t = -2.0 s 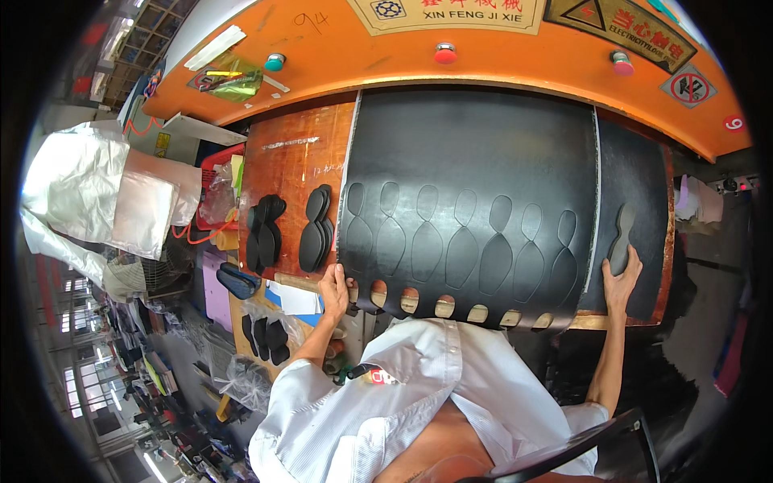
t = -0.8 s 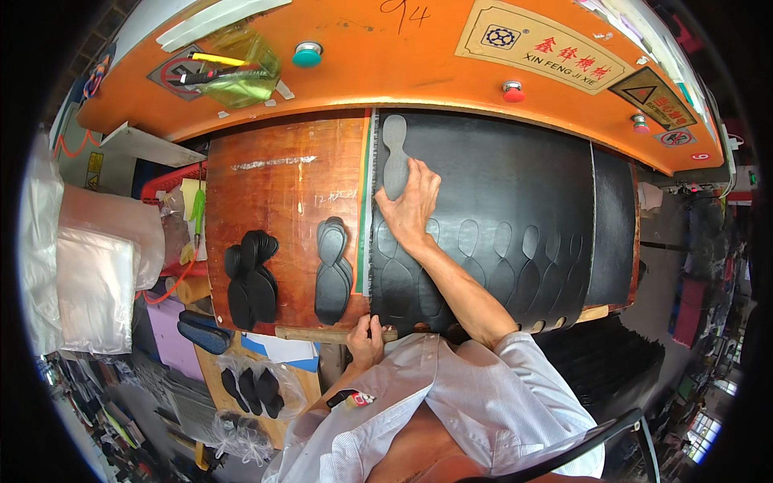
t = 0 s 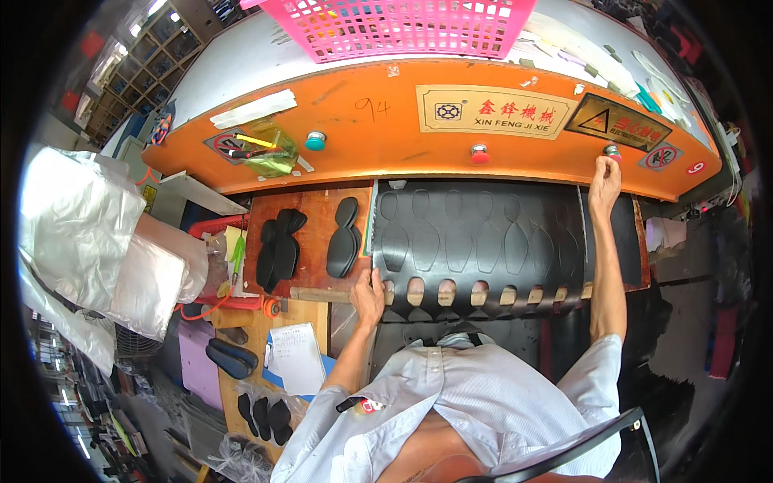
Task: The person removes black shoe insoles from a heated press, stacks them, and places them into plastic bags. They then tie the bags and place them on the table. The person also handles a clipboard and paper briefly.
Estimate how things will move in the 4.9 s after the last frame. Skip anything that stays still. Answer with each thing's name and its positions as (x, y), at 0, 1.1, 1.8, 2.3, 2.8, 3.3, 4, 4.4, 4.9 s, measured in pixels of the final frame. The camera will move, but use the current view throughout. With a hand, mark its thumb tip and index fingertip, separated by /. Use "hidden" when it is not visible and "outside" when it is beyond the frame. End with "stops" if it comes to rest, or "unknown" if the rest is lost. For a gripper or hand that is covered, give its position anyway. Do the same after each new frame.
grey insole-shaped cutting die: hidden (397, 182) (402, 223) (424, 209) (426, 192) (426, 192) (426, 192) (426, 192) (435, 222)
black sheet with insole cutouts: (478, 248) (478, 245) (476, 276) (477, 273) (473, 249) (479, 221) (477, 225) (476, 259) (484, 273)
red-brown sliding press board: (314, 235) (308, 243) (314, 249) (314, 249) (312, 231) (309, 220) (311, 232) stops
left hand: (376, 269)/(377, 282) (374, 275)/(377, 281) (389, 248)/(382, 226) (381, 258)/(375, 240) (369, 297)/(366, 292) (369, 237)/(372, 244) (370, 251)/(371, 255) (384, 255)/(380, 235) (410, 231)/(405, 209)
right hand: (602, 161)/(602, 163) (586, 278)/(582, 292) (405, 244)/(416, 228) (411, 240)/(435, 216) (583, 194)/(580, 196) (603, 205)/(604, 206) (583, 250)/(580, 261) (535, 257)/(552, 249) (436, 230)/(442, 216)

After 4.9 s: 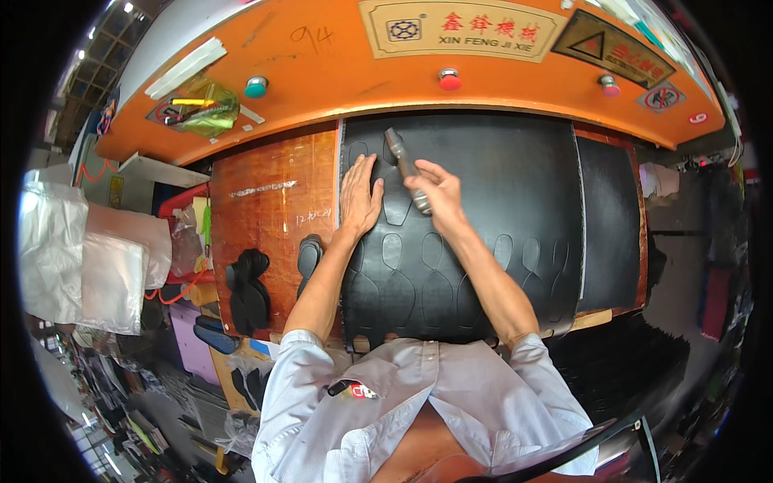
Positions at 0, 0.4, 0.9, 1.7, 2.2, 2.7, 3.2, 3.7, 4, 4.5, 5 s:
grey insole-shaped cutting die: (407, 169) (594, 204) (612, 223) stops
black sheet with insole cutouts: (469, 223) (464, 210) (474, 205) (484, 201) (471, 207) (478, 207) (465, 200) stops
thick stack of black insoles: hidden hidden hidden (525, 154) (516, 245) (501, 183) (483, 253) (482, 179) (469, 163) (457, 247) (428, 155)
left hand: (380, 181)/(372, 157) (357, 197)/(350, 178) (523, 241)/(539, 218) (532, 153)/(536, 154) (508, 259)/(540, 242) (506, 178)/(511, 180) (463, 259)/(505, 249) (496, 186)/(497, 189) (471, 198)/(481, 172) (432, 269)/(479, 246) (438, 161)/(450, 160)
right hand: (408, 178)/(415, 162) (579, 221)/(597, 211) (567, 263)/(560, 277) (561, 264)/(557, 272) (531, 264)/(528, 268) (528, 284)/(519, 286) (493, 274)/(489, 274) (496, 272)/(488, 274) (489, 284)/(491, 277) (466, 267)/(467, 270) (476, 268)/(476, 268)

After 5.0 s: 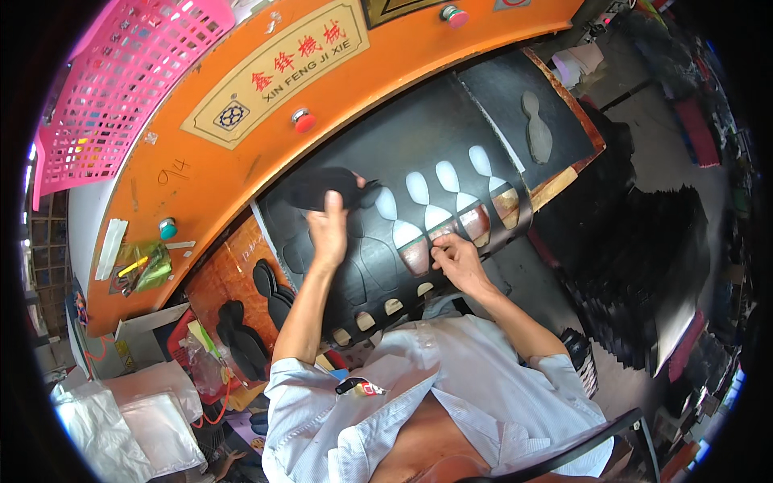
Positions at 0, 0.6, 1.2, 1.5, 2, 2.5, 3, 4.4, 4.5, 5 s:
black sheet with insole cutouts: (393, 199) (380, 205) (378, 202) (378, 204) (377, 201) (375, 210) (382, 208) (397, 181) (400, 177) (387, 197)
thick stack of black insoles: (326, 190) (381, 257) (308, 240) (356, 275) (253, 264) (334, 292) (217, 256) (331, 232) (327, 231) (256, 216)
left hand: (335, 190)/(348, 180) (378, 265)/(392, 240) (321, 251)/(324, 230) (350, 291)/(370, 265) (266, 256)/(263, 236) (326, 298)/(335, 272) (227, 257)/(237, 240) (335, 264)/(332, 219) (336, 266)/(331, 218) (268, 214)/(271, 203)
right hand: (434, 249)/(435, 248) (404, 267)/(398, 267) (380, 298)/(381, 292) (382, 283)/(376, 282) (363, 304)/(364, 296) (352, 292)/(345, 298) (371, 316)/(370, 309) (367, 253)/(355, 241) (367, 247)/(353, 241) (383, 270)/(382, 264)

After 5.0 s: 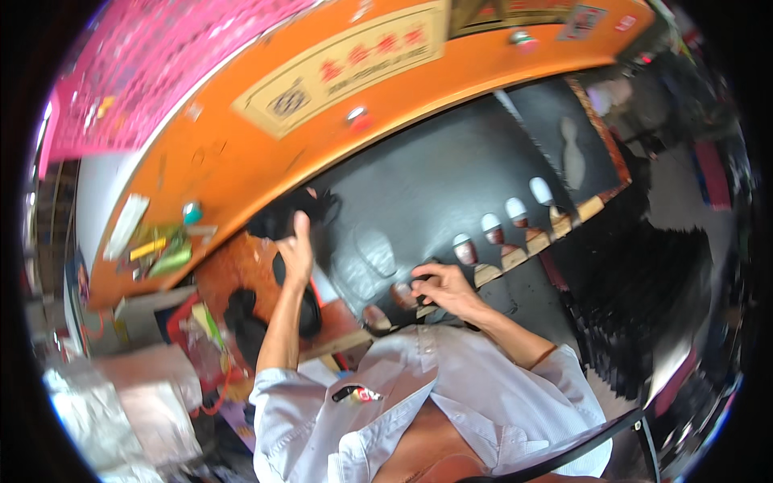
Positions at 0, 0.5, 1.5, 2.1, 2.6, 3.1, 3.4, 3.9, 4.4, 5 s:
black sheet with insole cutouts: (429, 211) (427, 213) (421, 211) (421, 208) (426, 211) (433, 203) (440, 195) (432, 182) stops
thick stack of black insoles: (290, 213) (362, 233) (361, 235) (367, 235) (280, 248) (342, 258) (342, 252) (288, 255) (381, 258) (389, 227)
left hand: (304, 213)/(308, 201) (353, 250)/(372, 216) (375, 277)/(376, 219) (367, 265)/(381, 228) (280, 254)/(272, 235) (352, 286)/(350, 251) (380, 288)/(352, 246) (294, 264)/(284, 258) (420, 295)/(396, 265) (366, 231)/(364, 233)
right hand: (415, 284)/(413, 277) (419, 275)/(406, 262) (412, 261)/(396, 247) (411, 258)/(399, 247) (396, 281)/(397, 260) (369, 255)/(376, 263) (366, 233)/(366, 247) (367, 254)/(371, 239) (370, 251)/(364, 250) (412, 224)/(392, 208)

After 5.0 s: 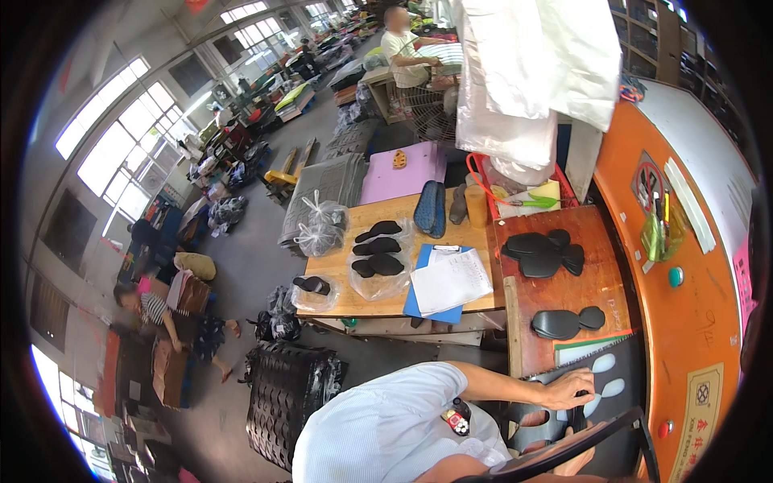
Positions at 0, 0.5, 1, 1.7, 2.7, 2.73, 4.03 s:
thick stack of black insoles: (580, 417) (575, 423) (588, 389) (562, 293) (563, 307) (562, 308) (558, 271)
left hand: (589, 400)/(586, 397) (579, 411)/(583, 408) (577, 384)/(577, 351) (559, 288)/(557, 289) (551, 295)/(556, 279) (550, 295)/(556, 279) (550, 263)/(545, 253)
right hand: (570, 434)/(589, 422) (568, 430)/(586, 420) (595, 381)/(600, 382) (563, 330)/(577, 332) (555, 313)/(568, 314) (555, 314)/(568, 315) (557, 280)/(571, 279)

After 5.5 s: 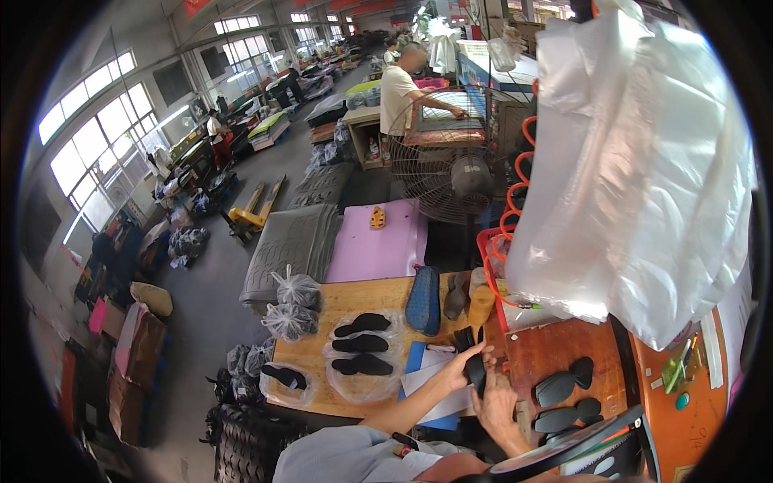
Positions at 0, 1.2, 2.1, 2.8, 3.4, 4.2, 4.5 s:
thick stack of black insoles: (471, 360) (377, 410) (364, 420) (312, 449) (327, 441) (319, 431) (317, 438)
green air gun with orange coiled hose: hidden hidden (524, 306) (280, 414) (268, 404) (292, 403) (311, 403)
left hand: (481, 345)/(491, 348) (374, 395)/(382, 394) (360, 407)/(365, 408) (302, 435)/(306, 435) (320, 428)/(324, 423) (312, 427)/(315, 424) (310, 424)/(313, 423)
right hand: (473, 392)/(492, 367) (492, 327)/(494, 323) (518, 316)/(521, 299) (279, 395)/(288, 406) (275, 388)/(280, 397) (298, 385)/(301, 393) (314, 386)/(315, 394)

